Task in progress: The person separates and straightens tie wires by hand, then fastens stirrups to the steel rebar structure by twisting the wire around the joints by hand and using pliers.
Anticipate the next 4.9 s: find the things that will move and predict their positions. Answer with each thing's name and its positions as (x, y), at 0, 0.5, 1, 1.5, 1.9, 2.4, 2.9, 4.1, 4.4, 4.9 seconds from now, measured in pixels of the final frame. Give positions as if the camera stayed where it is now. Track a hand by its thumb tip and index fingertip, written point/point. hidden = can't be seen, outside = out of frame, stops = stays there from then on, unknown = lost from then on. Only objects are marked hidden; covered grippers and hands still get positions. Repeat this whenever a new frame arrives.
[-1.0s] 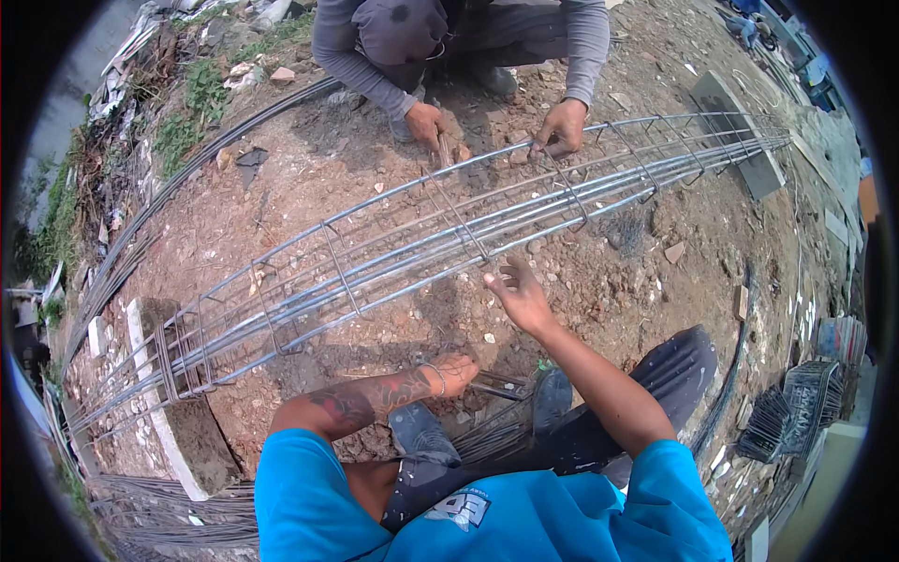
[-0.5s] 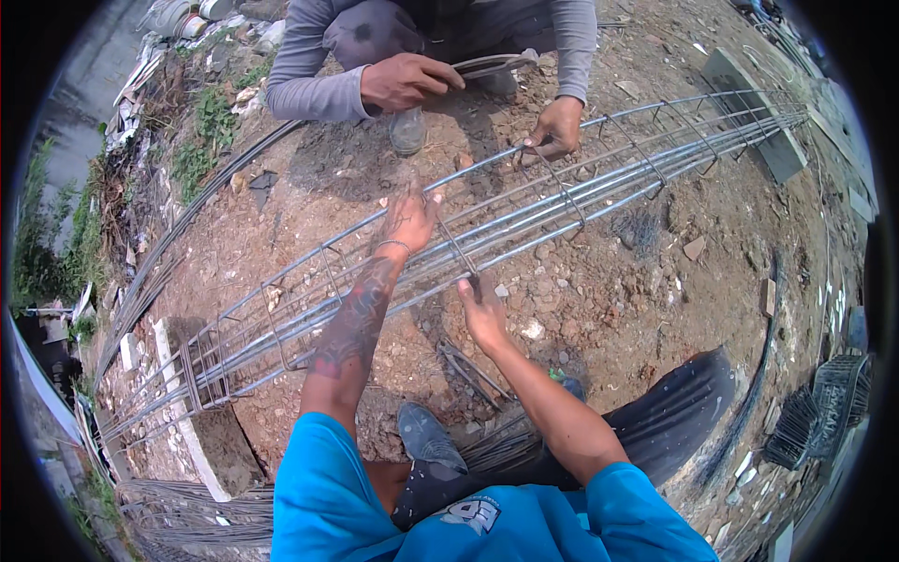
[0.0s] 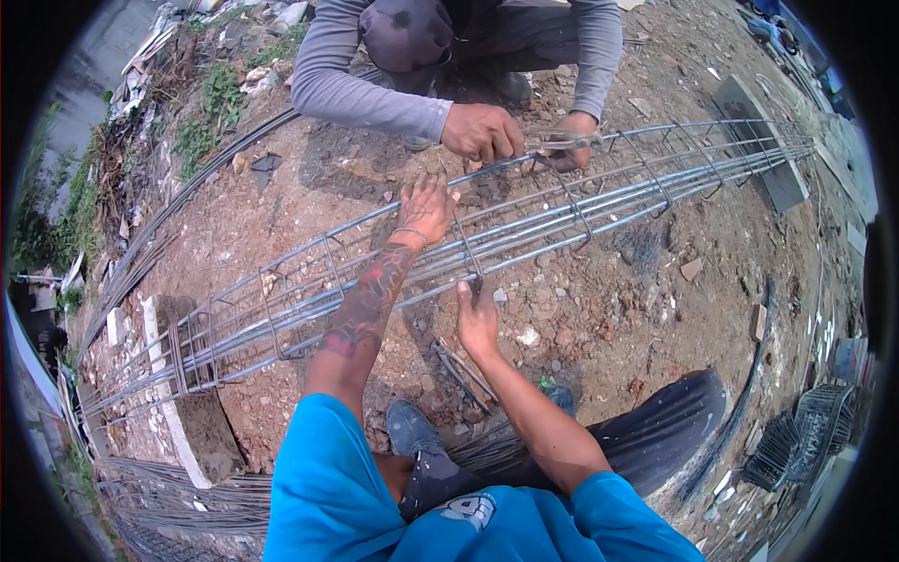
thin tie wire: hidden hidden hidden hidden hidden (390, 360) (369, 320) (268, 204) (395, 283) (416, 344)
left hand: (456, 199)/(440, 175) (377, 236)/(370, 219) (368, 307)/(359, 313) (367, 306)/(359, 312) (340, 331)/(337, 326) (388, 410)/(365, 372) (376, 419)/(371, 386) (317, 383)/(330, 425) (365, 413)/(372, 421) (369, 335)/(359, 307)
right hand: (462, 281)/(476, 279) (402, 330)/(439, 282) (374, 318)/(422, 249) (372, 323)/(419, 253) (413, 359)/(420, 328) (410, 356)/(407, 354) (375, 339)/(372, 341) (269, 215)/(272, 214) (394, 294)/(391, 296) (412, 347)/(415, 345)

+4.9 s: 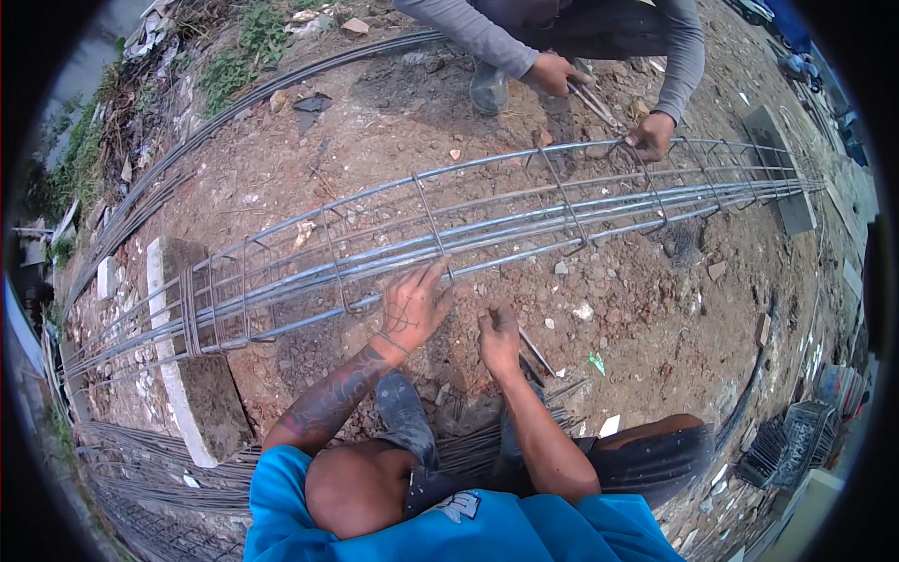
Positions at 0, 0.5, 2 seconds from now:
thin tie wire: (485, 308) (457, 293) (448, 291)
left hand: (450, 292)/(445, 260) (452, 289)/(444, 256) (438, 309)/(438, 301)
right hand: (482, 310)/(481, 309) (466, 302)/(466, 296) (458, 294)/(457, 289)

